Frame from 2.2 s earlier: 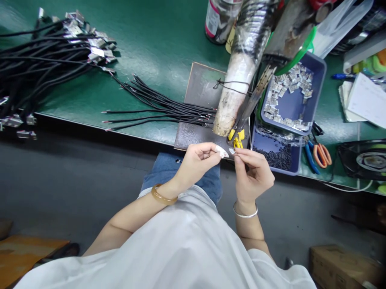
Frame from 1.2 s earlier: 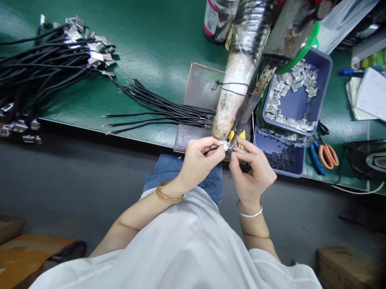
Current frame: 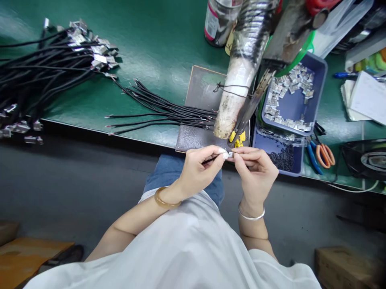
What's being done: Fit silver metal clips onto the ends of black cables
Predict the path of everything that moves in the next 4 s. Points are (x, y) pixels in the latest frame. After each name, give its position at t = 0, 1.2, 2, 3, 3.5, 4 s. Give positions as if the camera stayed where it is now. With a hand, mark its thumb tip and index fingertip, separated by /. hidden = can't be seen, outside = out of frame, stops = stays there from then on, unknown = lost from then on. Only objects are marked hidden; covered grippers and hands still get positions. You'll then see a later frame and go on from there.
black cable: (209, 160) (212, 151) (209, 162) (210, 151) stops
silver metal clip: (230, 154) (234, 149) (237, 155) (233, 148) stops

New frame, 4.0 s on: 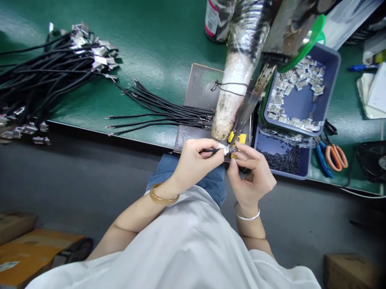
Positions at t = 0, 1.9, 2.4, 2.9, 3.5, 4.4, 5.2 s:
black cable: hidden hidden (166, 108) (159, 107) (166, 108) (214, 167) (206, 163)
silver metal clip: hidden hidden hidden hidden (287, 164) (234, 158) (233, 160)
thin silver solder wire: hidden (267, 137) (269, 137) (270, 146) (278, 135) hidden hidden
left hand: (227, 151)/(225, 157) (66, 32)/(54, 10) (180, 112)/(189, 107) (177, 106)/(184, 101) (162, 116)/(184, 92) (242, 172)/(226, 180) (231, 163)/(229, 165)
right hand: (230, 160)/(234, 162) (268, 146)/(272, 147) (270, 145)/(274, 148) (273, 148)/(274, 152) (280, 161)/(291, 170) (234, 167)/(234, 166) (236, 167)/(236, 167)

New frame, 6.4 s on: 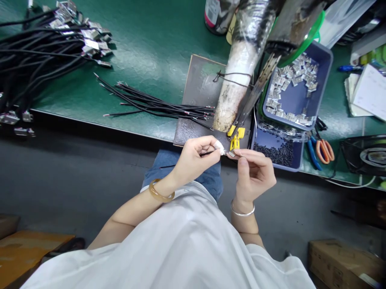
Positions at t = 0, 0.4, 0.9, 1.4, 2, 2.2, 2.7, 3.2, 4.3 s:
black cable: (205, 153) (207, 149) (208, 146) (208, 149) (209, 145) (209, 146) (208, 146) (208, 145) (207, 151)
silver metal clip: (231, 154) (231, 144) (232, 141) (234, 143) (234, 141) (235, 141) (234, 142) (233, 143) (231, 147)
left hand: (224, 152)/(222, 157) (226, 145)/(224, 152) (227, 141)/(227, 149) (227, 146)/(228, 153) (225, 141)/(229, 146) (227, 141)/(232, 144) (226, 142)/(230, 147) (223, 143)/(228, 148) (226, 148)/(225, 150)
right hand: (240, 157)/(243, 156) (231, 153)/(232, 155) (231, 149)/(233, 152) (232, 150)/(235, 151) (232, 147)/(233, 148) (233, 147)/(234, 149) (232, 147)/(234, 151) (231, 151)/(232, 154) (232, 151)/(235, 154)

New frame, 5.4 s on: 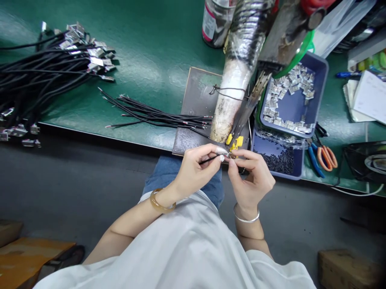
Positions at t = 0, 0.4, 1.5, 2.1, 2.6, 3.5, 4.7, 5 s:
black cable: (206, 161) (204, 168) (206, 168) (211, 168) (209, 171) (204, 159) stops
silver metal clip: (232, 156) (229, 163) (234, 163) (231, 160) (230, 159) (230, 157) (231, 152) (230, 156)
thin silver solder wire: hidden hidden (262, 157) hidden hidden (229, 159) hidden hidden
left hand: (224, 159)/(226, 159) (225, 168)/(223, 168) (230, 170)/(227, 169) (222, 166)/(221, 172) (222, 168)/(221, 175) (220, 156)/(222, 163) (221, 152)/(227, 156) (221, 155)/(225, 161)
right hand: (231, 161)/(231, 164) (224, 166)/(226, 162) (269, 154)/(271, 156) (235, 163)/(230, 168) (228, 164)/(229, 173) (232, 164)/(235, 165) (233, 158)/(231, 161) (231, 163)/(231, 165)

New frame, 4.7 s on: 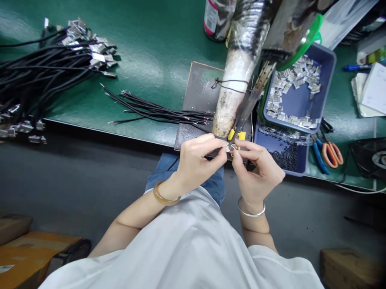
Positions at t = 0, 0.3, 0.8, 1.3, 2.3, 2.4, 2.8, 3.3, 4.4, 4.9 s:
black cable: (210, 155) (209, 155) (179, 164) (209, 181) (198, 167) (177, 166) (191, 158) (201, 159) (208, 161) (207, 162)
thin silver solder wire: hidden hidden hidden hidden (301, 105) (309, 99) (308, 90) (300, 92) hidden hidden
left hand: (223, 148)/(228, 152) (223, 151)/(227, 156) (220, 176)/(218, 184) unknown
right hand: (235, 154)/(233, 156) (233, 158)/(233, 160) (244, 164)/(246, 169) (211, 186)/(218, 194) (311, 129)/(311, 124) (316, 119)/(317, 117) (310, 111)/(307, 110) (307, 113)/(311, 118) (240, 164)/(243, 166) (229, 160)/(228, 157)

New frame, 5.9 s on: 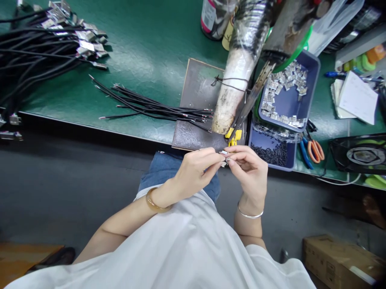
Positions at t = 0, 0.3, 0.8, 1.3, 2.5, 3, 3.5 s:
black cable: (207, 169) (207, 168) (208, 163) (208, 159) (208, 146) stops
silver metal clip: (224, 153) (224, 153) (226, 151) (230, 160) (232, 142) (232, 140) (230, 143)
left hand: (224, 161)/(224, 166) (224, 161)/(224, 166) (232, 161)/(222, 168) (230, 159)/(224, 162) (224, 143)/(221, 153) (225, 142)/(223, 152) (225, 145)/(224, 153)
right hand: (227, 159)/(226, 161) (228, 160)/(227, 160) (227, 161)/(226, 160) (234, 169)/(235, 166) (228, 156)/(228, 159) (230, 152)/(231, 152) (230, 154)/(231, 155)

